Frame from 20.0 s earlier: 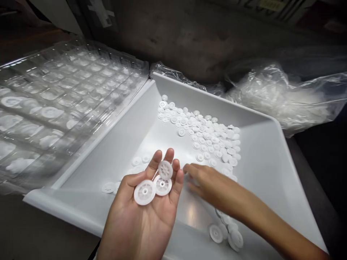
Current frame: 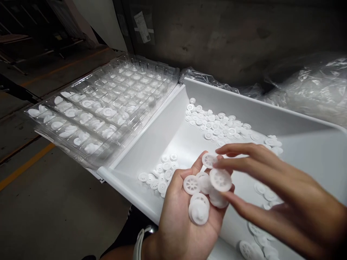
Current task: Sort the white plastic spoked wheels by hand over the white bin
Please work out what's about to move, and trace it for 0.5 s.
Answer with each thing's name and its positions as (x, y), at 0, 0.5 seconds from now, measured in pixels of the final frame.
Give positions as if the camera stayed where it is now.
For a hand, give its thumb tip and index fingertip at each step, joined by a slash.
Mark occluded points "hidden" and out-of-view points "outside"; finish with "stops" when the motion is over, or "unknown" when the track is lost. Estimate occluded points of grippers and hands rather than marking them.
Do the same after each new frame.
white plastic spoked wheel: (220, 179) (229, 166)
right hand: (225, 194)/(216, 168) (232, 176)/(225, 161)

